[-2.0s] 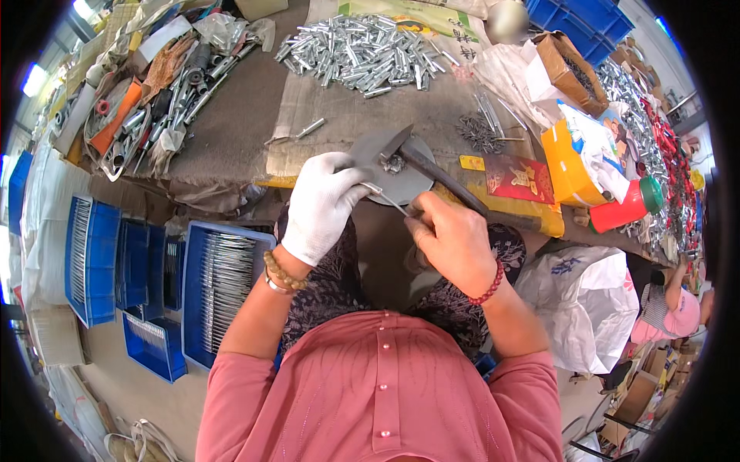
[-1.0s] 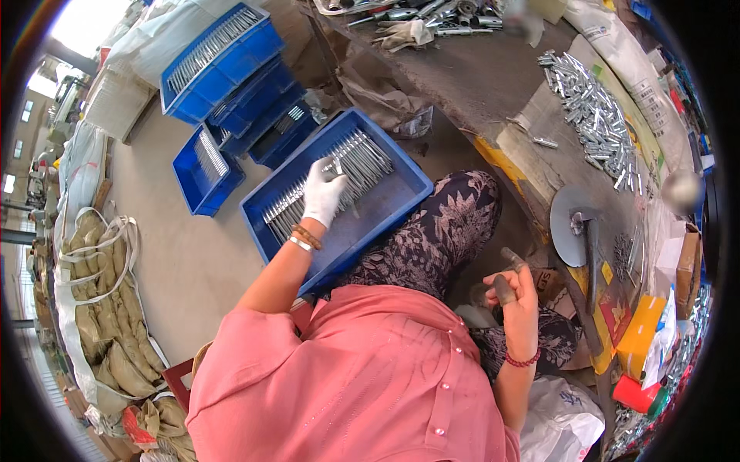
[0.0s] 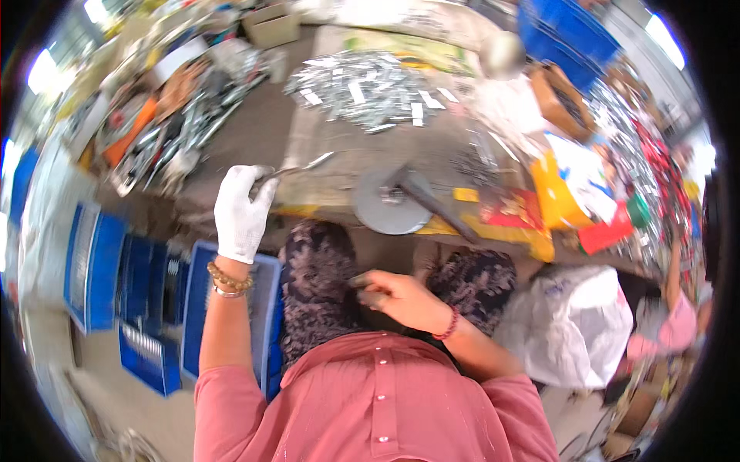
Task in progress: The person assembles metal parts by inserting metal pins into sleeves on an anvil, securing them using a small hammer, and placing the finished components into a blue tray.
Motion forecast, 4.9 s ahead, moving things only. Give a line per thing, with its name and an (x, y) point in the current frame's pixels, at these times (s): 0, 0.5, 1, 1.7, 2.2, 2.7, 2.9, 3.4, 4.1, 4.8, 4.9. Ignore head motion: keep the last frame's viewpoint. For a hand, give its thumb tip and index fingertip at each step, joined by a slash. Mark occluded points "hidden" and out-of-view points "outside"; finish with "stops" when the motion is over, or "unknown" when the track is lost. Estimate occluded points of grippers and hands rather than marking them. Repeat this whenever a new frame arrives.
silver metal sleeve: (319, 161) (336, 168) (362, 199) (368, 202) (368, 211) (367, 210) (369, 213) (367, 209) (365, 214) stops
left hand: (265, 184)/(260, 176) (336, 176)/(326, 174) (367, 208)/(359, 200) (366, 210)/(361, 202) (361, 217)/(358, 208) (364, 217)/(356, 210) (361, 220)/(352, 213) (363, 218)/(356, 210) (367, 222)/(357, 216) stops
right hand: (363, 298)/(355, 283) (503, 182)/(501, 168) (484, 174)/(481, 156) (416, 218)/(418, 218) (413, 220)/(413, 218) (411, 217)/(410, 218) (404, 218)/(401, 219) (480, 179)/(483, 171) (470, 167)/(469, 160) (459, 173)/(465, 152) (446, 178)/(455, 158)

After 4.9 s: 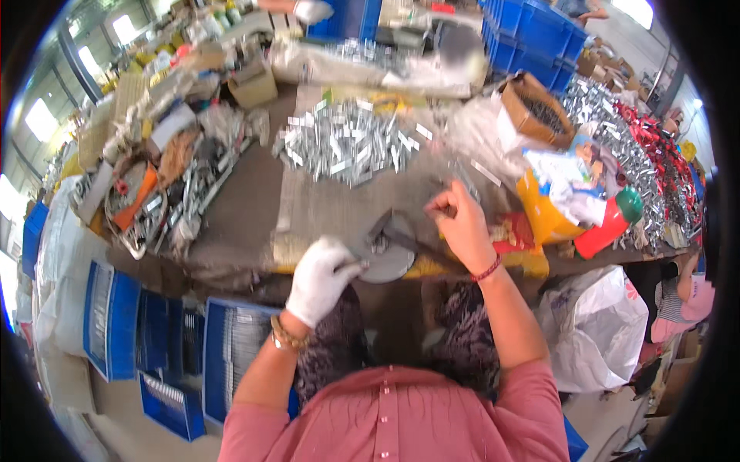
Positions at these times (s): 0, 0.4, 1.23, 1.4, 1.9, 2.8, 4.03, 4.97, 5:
small hammer: (416, 246) (416, 246) (405, 236) (402, 234) (412, 246) (402, 244) (413, 248) stops
silver metal sleeve: (357, 264) (361, 260) (361, 260) (361, 261) (361, 261) (360, 263) (359, 262) (240, 296) (236, 296)
thin metal rod: (386, 261) hidden hidden hidden (393, 262) (390, 261) (379, 285) hidden hidden
left hand: (358, 269)/(349, 267) (361, 266)/(353, 260) (378, 263)/(368, 257) (366, 262)/(356, 258) (360, 269)/(354, 261) (362, 270)/(354, 266) (350, 271)/(345, 257) (252, 307)/(237, 286) (245, 309)/(231, 288)
right hand: (432, 215)/(437, 195) (382, 252)/(378, 224) (394, 256)/(379, 236) (402, 244)/(396, 225) (427, 262)/(417, 240) (414, 255)/(402, 236) (392, 304)/(403, 298) (361, 154)/(358, 124) (364, 130)/(361, 104)

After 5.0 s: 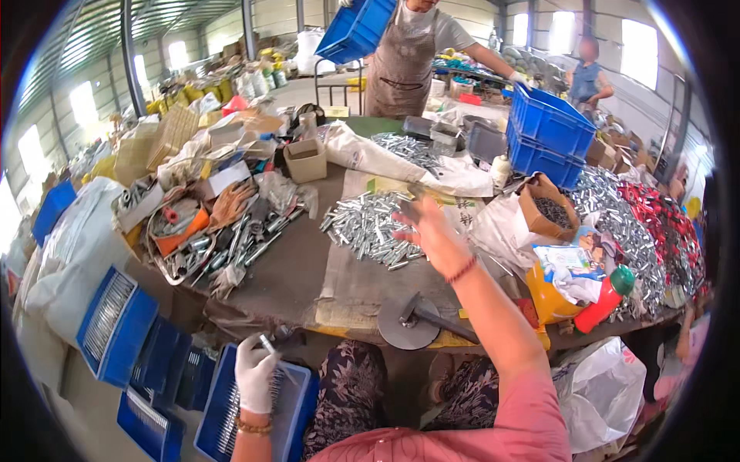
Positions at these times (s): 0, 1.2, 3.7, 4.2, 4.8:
silver metal sleeve: (267, 344) (247, 346) (262, 341) (202, 412) (236, 404)
blue plastic tray: (355, 29) (425, 89) outside hidden hidden
left hand: (275, 357)/(262, 337) (253, 353)/(251, 342) (278, 340)/(268, 317) (204, 415)/(194, 405) (240, 406)/(230, 403)
right hand: (405, 222)/(404, 200) (454, 85)/(473, 66) (657, 349)/(663, 328) (395, 298)/(381, 275) (419, 384)/(410, 376)

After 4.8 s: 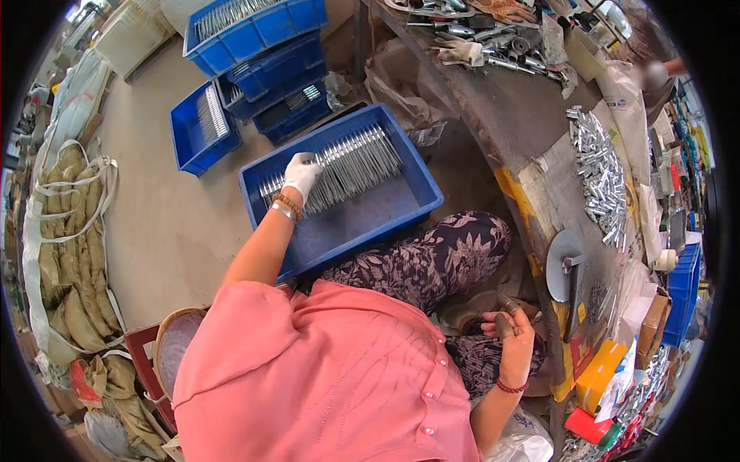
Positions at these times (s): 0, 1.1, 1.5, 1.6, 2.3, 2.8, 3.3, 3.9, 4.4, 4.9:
silver metal sleeve: hidden hidden (583, 200) (581, 201) (546, 241) (542, 250) stops
thin metal rod: hidden hidden hidden hidden (612, 295) (553, 271) (553, 274) (546, 271) (550, 277) (552, 280)
left hand: (320, 166)/(311, 155) (579, 200)/(583, 194) (576, 204)/(580, 197) (575, 205)/(577, 197) (544, 243)/(547, 235) (537, 247)/(541, 244) (538, 254)/(542, 247) stops
right hand: (498, 316)/(497, 301) (488, 321)/(492, 300) (551, 342)/(559, 327) (585, 333)/(594, 323) (604, 297)/(609, 292) (553, 294)/(559, 295) (555, 294)/(559, 294) (562, 294)/(570, 292) (589, 304)/(593, 307) (593, 310)/(598, 310)

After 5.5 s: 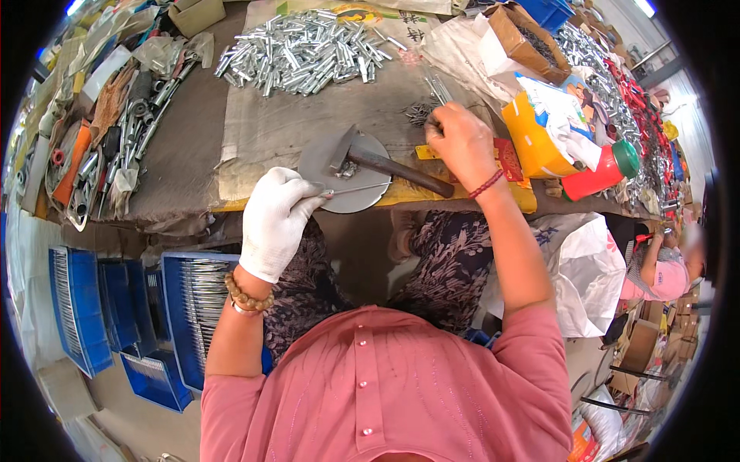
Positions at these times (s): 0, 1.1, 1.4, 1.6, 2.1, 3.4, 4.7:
silver metal sleeve: (323, 194) (323, 194) (329, 191) (327, 192) (327, 193) (327, 187) (300, 202)
thin metal rod: (361, 188) (360, 188) hidden hidden hidden (359, 184) (324, 250)
tiny metal pin: hidden (413, 137) (344, 179) (337, 182) hidden hidden hidden
left hand: (320, 201)/(320, 192) (321, 201)/(317, 193) (321, 199)/(320, 190) (321, 199)/(321, 189) (321, 199)/(318, 193) (322, 195)/(319, 187) (307, 226)/(281, 195)
right hand: (431, 126)/(438, 124) (420, 145)/(420, 140) (355, 189)/(354, 181) (349, 192)/(349, 182) (347, 190)/(347, 177) (400, 202)/(379, 171) (346, 264)/(339, 236)

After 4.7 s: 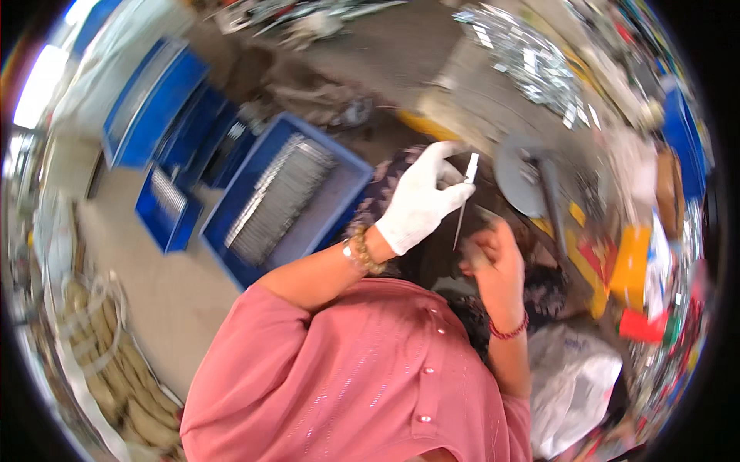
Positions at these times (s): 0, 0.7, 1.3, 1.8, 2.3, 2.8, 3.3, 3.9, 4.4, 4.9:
silver metal sleeve: (472, 167) (257, 196) hidden hidden hidden hidden hidden hidden hidden hidden
silver metal sleeve: hidden hidden hidden hidden (502, 153) (488, 169) stops
thin metal rod: hidden hidden hidden hidden hidden (564, 190) (515, 192) stops
left hand: (466, 190)/(456, 150) (263, 196)/(251, 193) (386, 77)/(384, 66) (484, 63)/(478, 44) (502, 156)/(501, 148) (489, 175)/(489, 167) stops
right hand: (465, 244)/(474, 218) (460, 242)/(459, 221) (449, 248)/(449, 228) (486, 264)/(490, 245) (597, 193)/(606, 182) (573, 214)/(578, 205) (529, 217)/(532, 217) (531, 212)/(532, 213) (541, 212)/(542, 208) (586, 212)/(590, 208)

